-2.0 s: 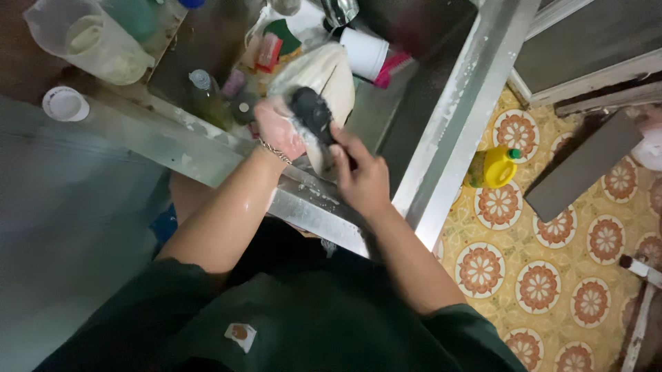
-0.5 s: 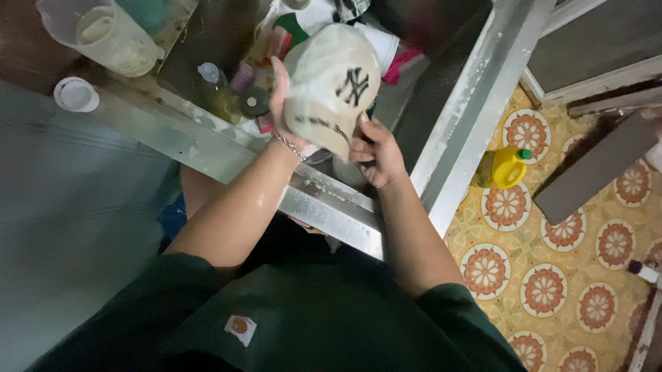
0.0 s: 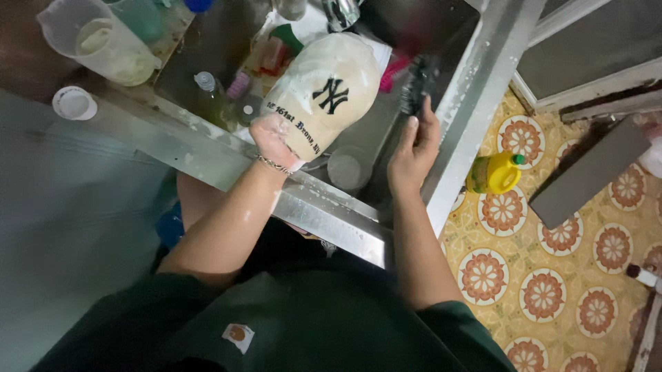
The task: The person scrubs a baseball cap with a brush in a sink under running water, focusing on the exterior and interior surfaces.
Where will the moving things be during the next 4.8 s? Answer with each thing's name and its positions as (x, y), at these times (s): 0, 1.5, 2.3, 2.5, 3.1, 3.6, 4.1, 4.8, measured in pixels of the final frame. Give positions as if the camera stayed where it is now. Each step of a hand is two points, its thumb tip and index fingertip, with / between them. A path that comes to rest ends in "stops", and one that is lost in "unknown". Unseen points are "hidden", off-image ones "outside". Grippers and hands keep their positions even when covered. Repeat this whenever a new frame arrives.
cream baseball cap: (323, 93) (321, 94) (336, 96) (359, 108) (351, 111) (353, 142) (324, 139) (335, 145)
black scrub brush: (418, 95) (367, 107) (390, 115) (416, 114) (431, 73) (397, 39) (382, 131) (387, 136)
left hand: (290, 119)/(304, 87) (272, 113)/(292, 85) (289, 111)/(315, 88) (272, 114)/(330, 99) (295, 67)/(307, 65) (341, 140)/(352, 133) (333, 143)/(326, 131) (338, 179)/(335, 153)
right hand: (411, 121)/(419, 100) (372, 142)/(369, 130) (378, 114)/(367, 123) (389, 127)/(384, 127) (407, 129)/(409, 96) (385, 113)/(388, 62) (393, 157)/(409, 118) (392, 163)/(394, 136)

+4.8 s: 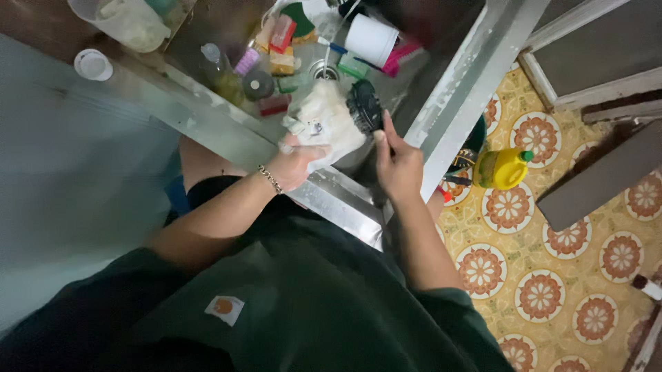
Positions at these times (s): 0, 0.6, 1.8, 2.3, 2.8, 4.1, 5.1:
cream baseball cap: (326, 122) (321, 126) (277, 103) (317, 115) (348, 118) (328, 124) (346, 119)
black scrub brush: (368, 114) (360, 113) (339, 158) (366, 105) (333, 128) (383, 126) (327, 135)
left hand: (326, 154)/(326, 129) (330, 158)/(332, 134) (270, 98)/(273, 100) (332, 142)/(326, 109) (340, 153)/(339, 122) (327, 160)/(327, 130) (338, 157)/(340, 141)
right hand: (371, 140)/(374, 114) (370, 141)/(364, 138) (345, 147)/(349, 147) (379, 131)/(378, 109) (349, 145)/(349, 136) (381, 141)/(383, 131) (351, 142)/(354, 139)

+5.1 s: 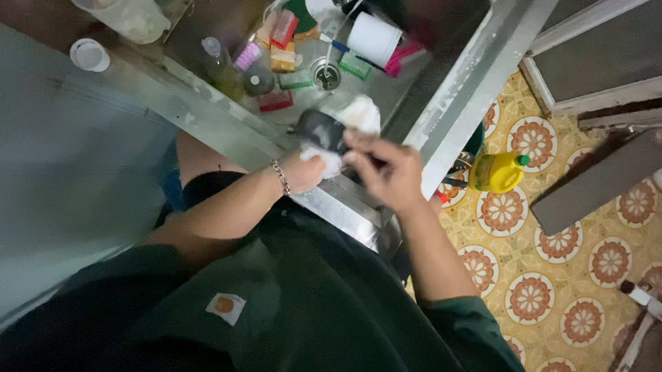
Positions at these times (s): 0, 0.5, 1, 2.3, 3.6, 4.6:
cream baseball cap: (350, 119) (336, 133) (323, 107) (344, 143) (341, 138) (353, 95)
black scrub brush: (331, 135) (378, 115) (388, 128) (384, 103) (357, 119) (427, 140)
left hand: (340, 157)/(342, 141) (344, 152)/(343, 136) (307, 130)/(304, 113) (347, 156)/(347, 117) (332, 167)/(334, 125) (277, 100)/(269, 82)
right hand: (354, 143)/(357, 140) (381, 137)/(381, 129) (404, 147)/(408, 134) (386, 126)/(384, 119) (367, 143)/(371, 137) (390, 141)/(397, 146)

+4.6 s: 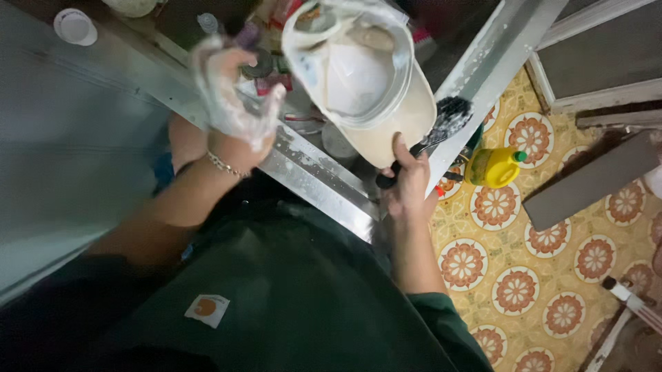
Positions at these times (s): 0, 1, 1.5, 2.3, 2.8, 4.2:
cream baseball cap: (360, 83) (319, 82) (315, 110) (265, 120) (266, 127) (279, 121)
black scrub brush: (434, 134) (321, 120) (351, 123) (302, 140) (324, 135) (327, 131)
left hand: (279, 84)/(272, 64) (274, 123)/(277, 117) (258, 108)/(261, 93) (233, 110)/(248, 92) (269, 142)/(256, 108) (252, 126)/(273, 105)
right hand: (396, 134)/(402, 138) (343, 145)/(342, 141) (357, 144)/(358, 141) (320, 161)/(319, 150) (335, 153)/(333, 141) (337, 148)/(338, 149)

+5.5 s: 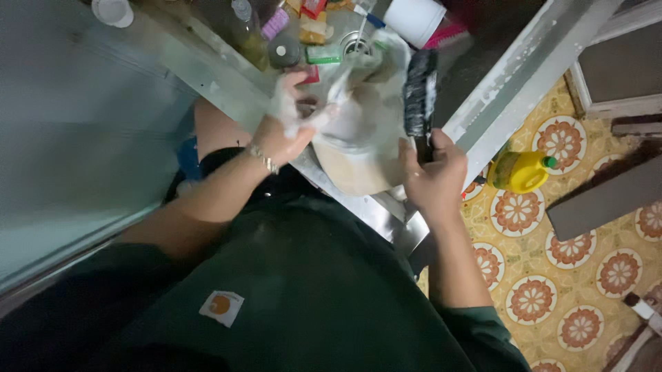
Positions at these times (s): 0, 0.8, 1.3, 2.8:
cream baseball cap: (360, 119) (358, 102) (358, 107) (356, 113)
black scrub brush: (420, 103) (409, 124) (375, 144) (372, 151)
left hand: (333, 113)/(308, 77) (327, 130)/(320, 125) (331, 149)/(323, 126) (311, 126)/(298, 99)
right hand: (408, 140)/(414, 147) (402, 148)/(433, 123) (389, 159)/(395, 154) (381, 171)/(387, 160)

